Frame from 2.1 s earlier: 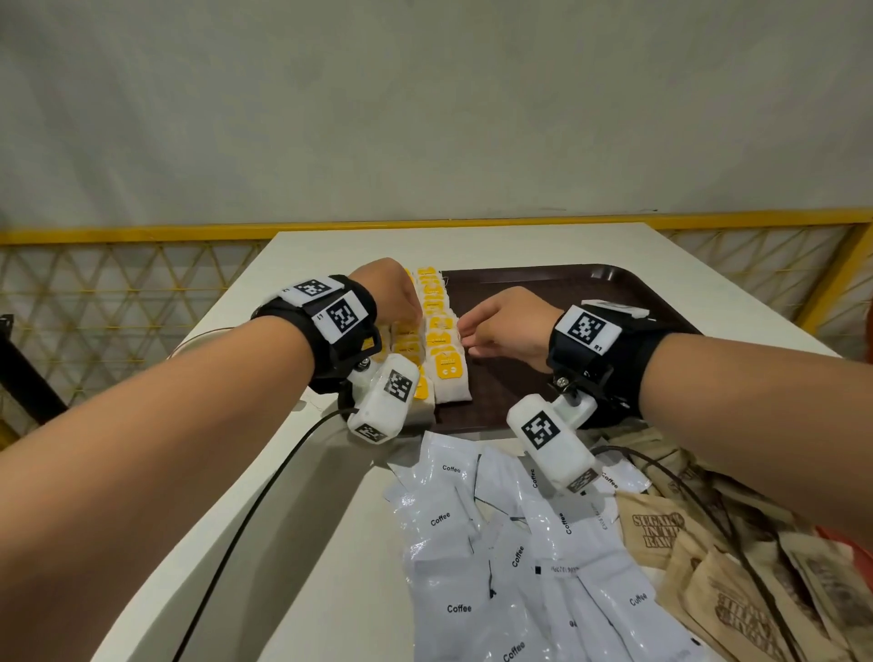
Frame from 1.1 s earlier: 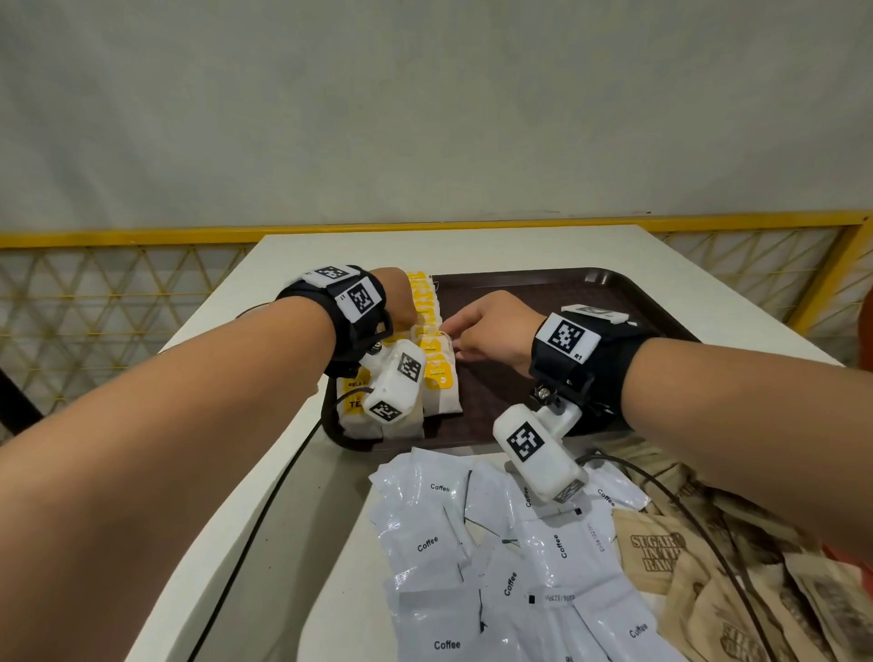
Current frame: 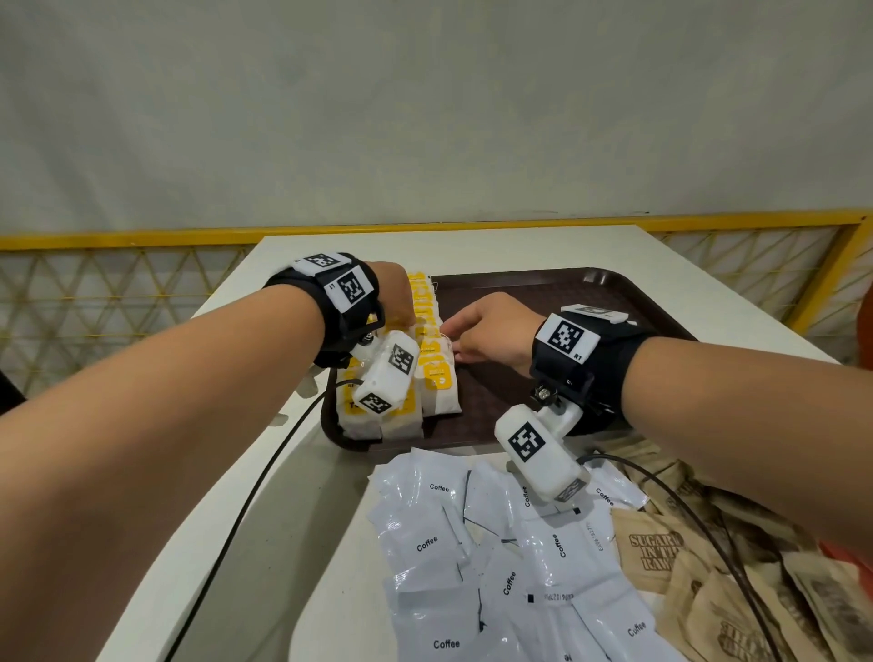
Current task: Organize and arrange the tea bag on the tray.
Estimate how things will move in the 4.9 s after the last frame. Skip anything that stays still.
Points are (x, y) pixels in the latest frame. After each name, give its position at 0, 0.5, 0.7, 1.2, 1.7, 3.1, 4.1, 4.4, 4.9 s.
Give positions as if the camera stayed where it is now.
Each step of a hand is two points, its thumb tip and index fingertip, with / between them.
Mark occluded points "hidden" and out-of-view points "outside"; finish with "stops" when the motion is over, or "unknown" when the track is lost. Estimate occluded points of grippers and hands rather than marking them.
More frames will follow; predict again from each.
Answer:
left hand: (412, 314)/(391, 319) (410, 317)/(404, 320) (426, 299)/(404, 309) (419, 318)/(401, 314) (421, 325)/(409, 326) (420, 320)/(420, 322) (431, 338)/(418, 339) (424, 340)/(419, 337) (423, 334)/(415, 334)
right hand: (460, 348)/(438, 340) (461, 354)/(441, 345) (472, 346)/(452, 334) (452, 352)/(457, 344) (446, 344)/(448, 334) (431, 348)/(437, 348) (440, 350)/(442, 346) (452, 363)/(449, 348) (449, 341)/(454, 344)

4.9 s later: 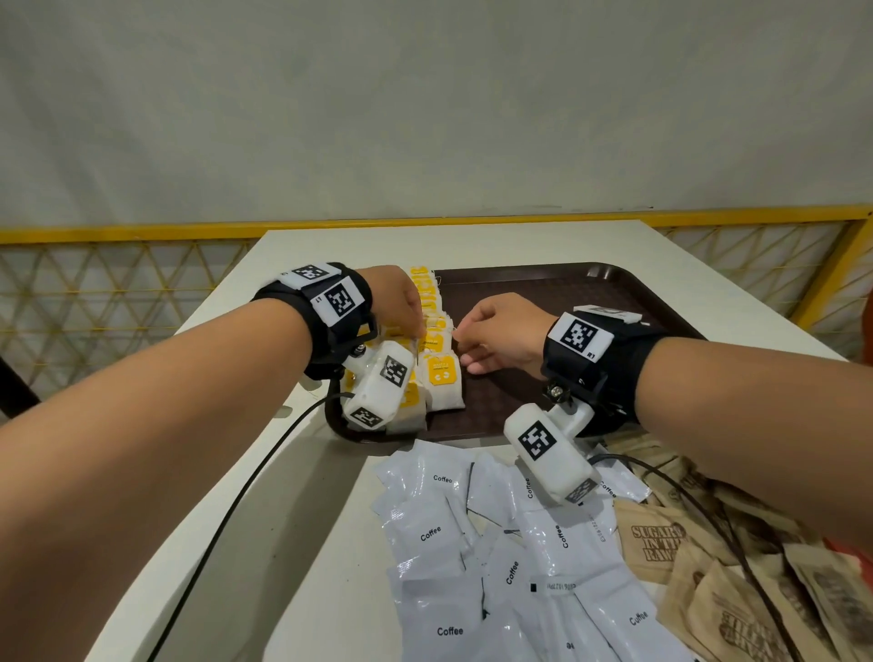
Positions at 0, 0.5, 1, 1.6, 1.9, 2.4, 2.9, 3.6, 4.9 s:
left hand: (426, 328)/(418, 327) (431, 352)/(420, 351) (429, 341)/(421, 337) (446, 338)/(418, 348) (433, 358)/(427, 358) (418, 272)/(418, 277) (406, 294)/(396, 286) (413, 290)/(403, 289) (407, 298)/(407, 303)
right hand: (453, 335)/(457, 337) (443, 372)/(449, 345) (447, 386)/(460, 358) (449, 388)/(462, 370) (444, 391)/(455, 379) (444, 386)/(438, 389) (444, 335)/(436, 324) (448, 332)/(442, 326) (457, 370)/(445, 352)

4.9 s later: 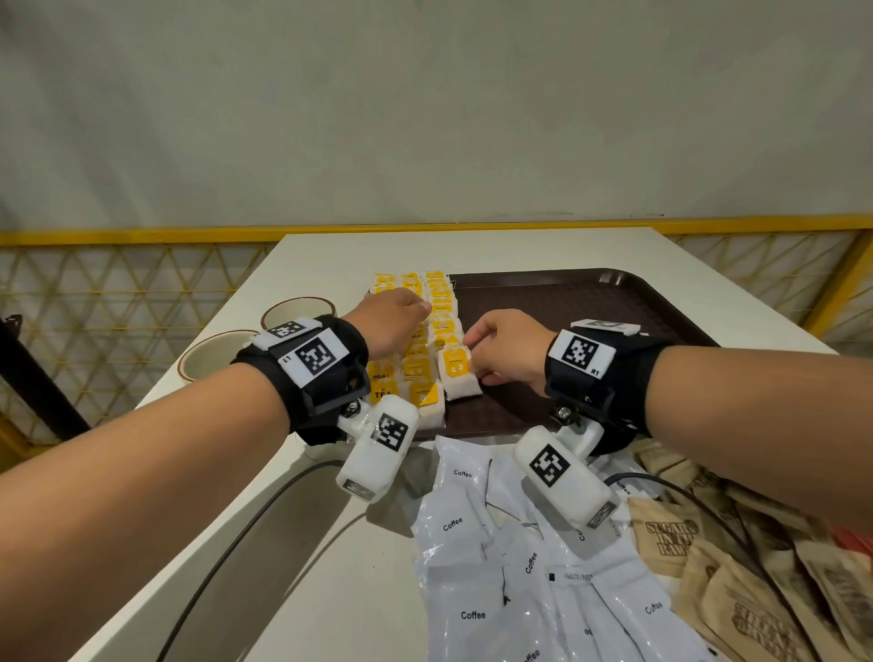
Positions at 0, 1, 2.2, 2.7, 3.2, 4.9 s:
left hand: (427, 300)/(426, 305) (417, 273)/(395, 287) (439, 297)/(426, 298) (446, 298)/(428, 294) (440, 306)/(423, 300) unknown
right hand: (474, 370)/(464, 352) (464, 335)/(460, 334) (469, 302)/(454, 303) (467, 299)/(448, 297) (464, 315)/(455, 307) (467, 328)/(458, 321)

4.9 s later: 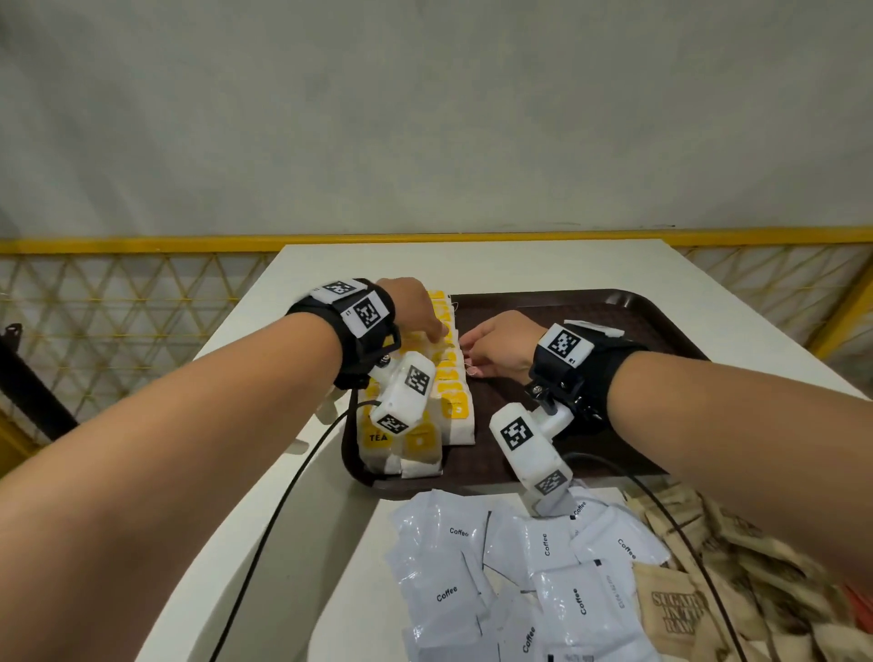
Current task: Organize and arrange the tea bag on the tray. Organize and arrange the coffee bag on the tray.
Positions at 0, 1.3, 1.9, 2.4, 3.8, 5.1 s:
bunch of white coffee sachets: hidden hidden hidden hidden (574, 509) (557, 430)
stack of white coffee sachets: hidden hidden hidden hidden (494, 623) (467, 405)
right hand: (468, 358)/(460, 349) (468, 351)/(458, 337) (465, 343)/(459, 337) (463, 373)/(459, 367) (567, 559)/(570, 511) (540, 414)/(527, 392)

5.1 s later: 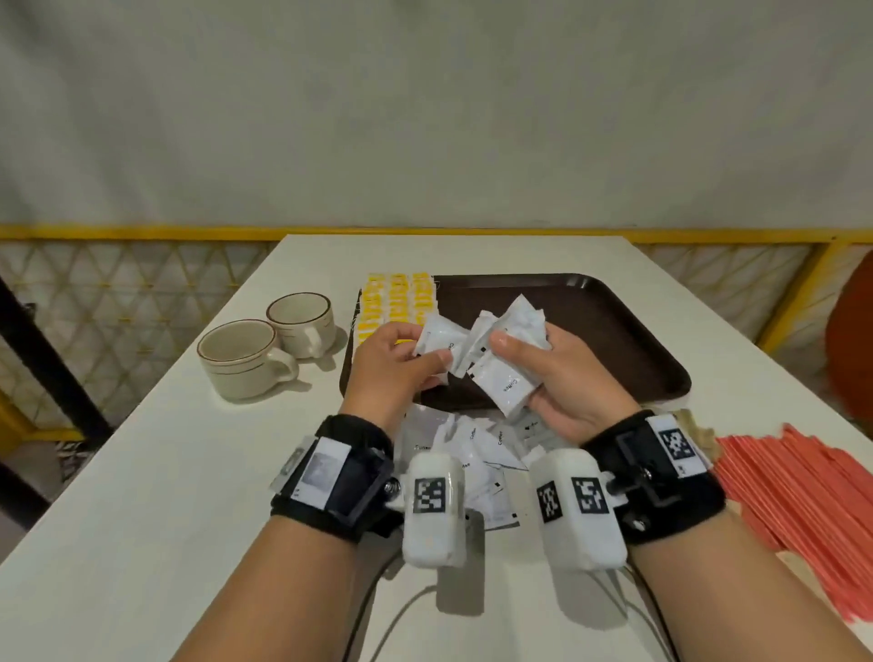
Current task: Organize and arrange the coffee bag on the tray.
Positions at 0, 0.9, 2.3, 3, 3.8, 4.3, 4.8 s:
bunch of white coffee sachets: (505, 352) (511, 348) (498, 356) (510, 335) (485, 356) (467, 371) (481, 360)
stack of white coffee sachets: (439, 340) (443, 378) (402, 364) (403, 340) (409, 358) (415, 365) (408, 368)
left hand: (449, 352)/(430, 338) (465, 369)/(465, 356) (434, 338)/(435, 328) (411, 337)/(405, 327) (436, 325)/(446, 323) (436, 350)/(444, 338) (426, 327)/(425, 327)
right hand: (491, 338)/(484, 327) (499, 343)/(496, 326) (477, 352)/(482, 337) (491, 331)/(493, 322) (467, 358)/(459, 347) (446, 386)/(452, 382) (463, 361)/(454, 349)

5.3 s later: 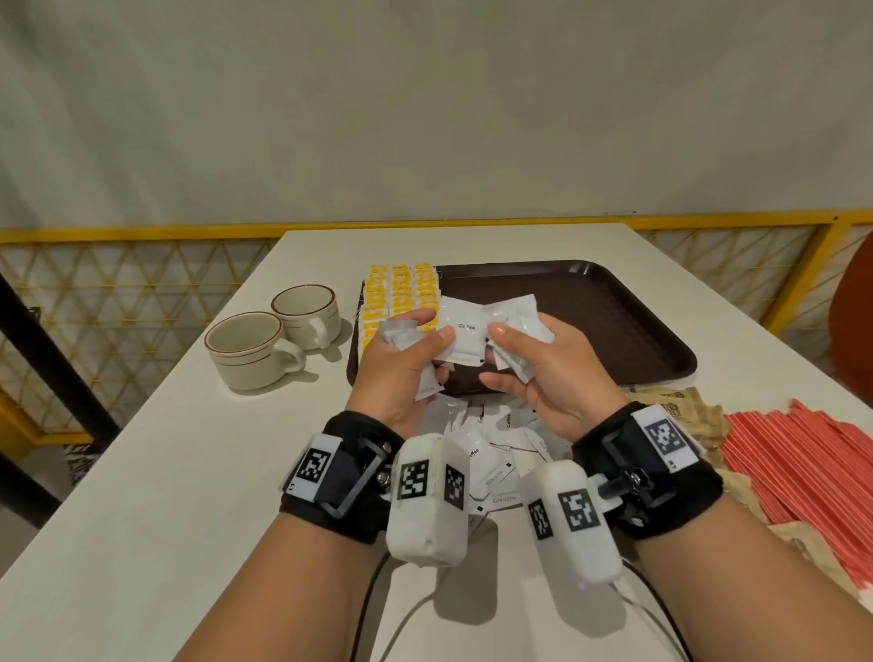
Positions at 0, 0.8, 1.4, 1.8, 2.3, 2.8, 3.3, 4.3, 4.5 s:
bunch of white coffee sachets: (505, 334) (494, 342) (484, 343) (492, 332) (476, 338) hidden hidden hidden hidden
stack of white coffee sachets: (413, 352) (434, 361) (417, 353) (411, 347) (411, 356) (454, 379) (443, 378) (448, 357) (449, 358)
left hand: (452, 331)/(437, 312) (441, 336)/(446, 316) (452, 320)/(443, 309) (437, 326)/(421, 308) (422, 324)/(418, 327) (436, 297)/(501, 347) (416, 289)/(488, 331) (477, 338)/(485, 326) (485, 336)/(486, 327)
right hand: (494, 325)/(489, 316) (485, 340)/(476, 327) (480, 338)/(468, 329) (486, 327)/(480, 328) (481, 340)/(485, 314) (451, 352)/(456, 340) (435, 433)/(412, 338) (466, 349)/(460, 331) (470, 354)/(456, 336)

